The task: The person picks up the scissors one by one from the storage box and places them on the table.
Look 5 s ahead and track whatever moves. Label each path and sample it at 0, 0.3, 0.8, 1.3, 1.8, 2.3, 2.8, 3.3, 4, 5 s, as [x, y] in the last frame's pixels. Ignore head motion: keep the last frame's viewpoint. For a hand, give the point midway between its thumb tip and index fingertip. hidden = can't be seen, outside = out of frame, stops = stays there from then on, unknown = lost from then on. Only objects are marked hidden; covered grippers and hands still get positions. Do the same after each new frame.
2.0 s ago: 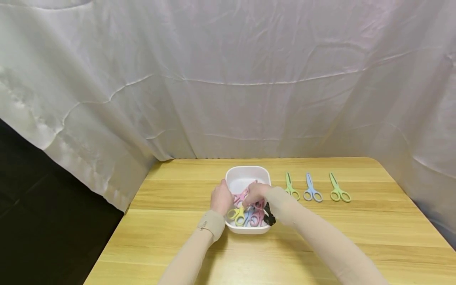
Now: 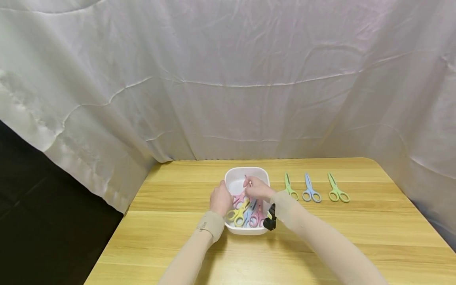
pink scissors: [249, 183] [248, 182] [248, 183] [248, 184] [249, 184] [255, 183] [265, 183] [279, 184] [300, 187] [336, 185]
right hand: [248, 191] [246, 185] [247, 181] [250, 182] [250, 182] [256, 180] [267, 179] [281, 180] [301, 184] [336, 184]

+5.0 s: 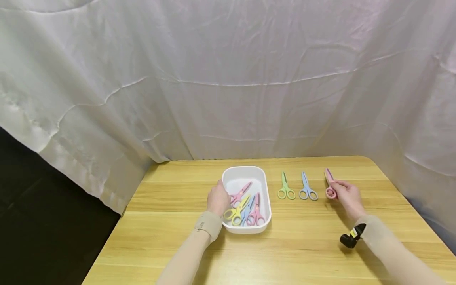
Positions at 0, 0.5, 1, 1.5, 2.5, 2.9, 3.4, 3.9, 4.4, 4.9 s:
pink scissors: [332, 184] [350, 183] [360, 184] stops
right hand: [332, 182] [346, 183] [356, 186] [358, 187] [357, 184] [356, 185] [357, 185] [361, 186] [358, 191] [360, 193]

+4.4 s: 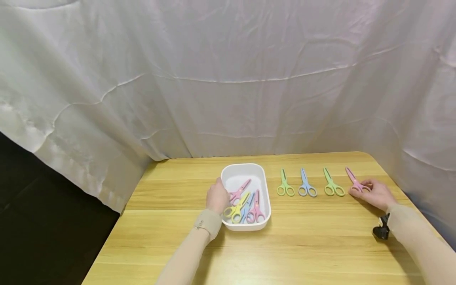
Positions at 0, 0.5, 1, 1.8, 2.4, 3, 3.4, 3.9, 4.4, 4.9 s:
right hand: [357, 188] [359, 189] [362, 189] [362, 189] [360, 182] [316, 165] [279, 175] [252, 198] [248, 209] [248, 206]

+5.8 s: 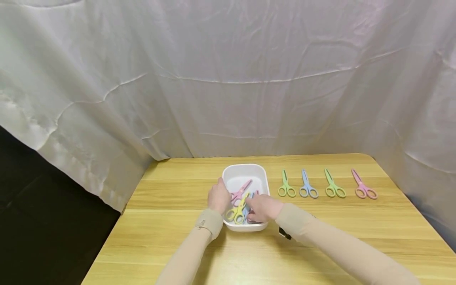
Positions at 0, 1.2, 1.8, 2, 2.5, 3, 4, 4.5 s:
yellow scissors: [239, 209] [238, 211] [237, 214] [237, 214] [237, 214] [238, 213] [248, 202] [251, 200]
left hand: [226, 186] [225, 180] [225, 180] [225, 179] [227, 183] [227, 187] [228, 193] [228, 195]
right hand: [249, 213] [236, 204] [236, 210] [236, 211] [236, 213] [237, 213] [245, 204] [246, 198]

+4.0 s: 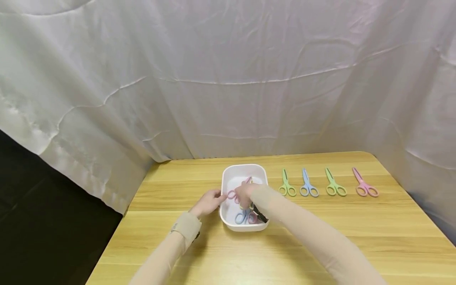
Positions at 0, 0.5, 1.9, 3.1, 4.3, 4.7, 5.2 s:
yellow scissors: [249, 202] [251, 200] [250, 200] [248, 196] [261, 186] [269, 188] [278, 194]
right hand: [245, 204] [246, 198] [246, 190] [247, 194] [258, 183] [266, 185] [273, 191]

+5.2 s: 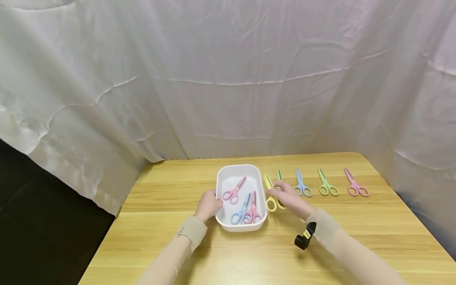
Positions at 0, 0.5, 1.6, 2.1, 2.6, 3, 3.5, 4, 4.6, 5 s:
yellow scissors: [272, 194] [284, 202] [288, 221] [288, 222] stops
right hand: [268, 192] [280, 201] [288, 216] stops

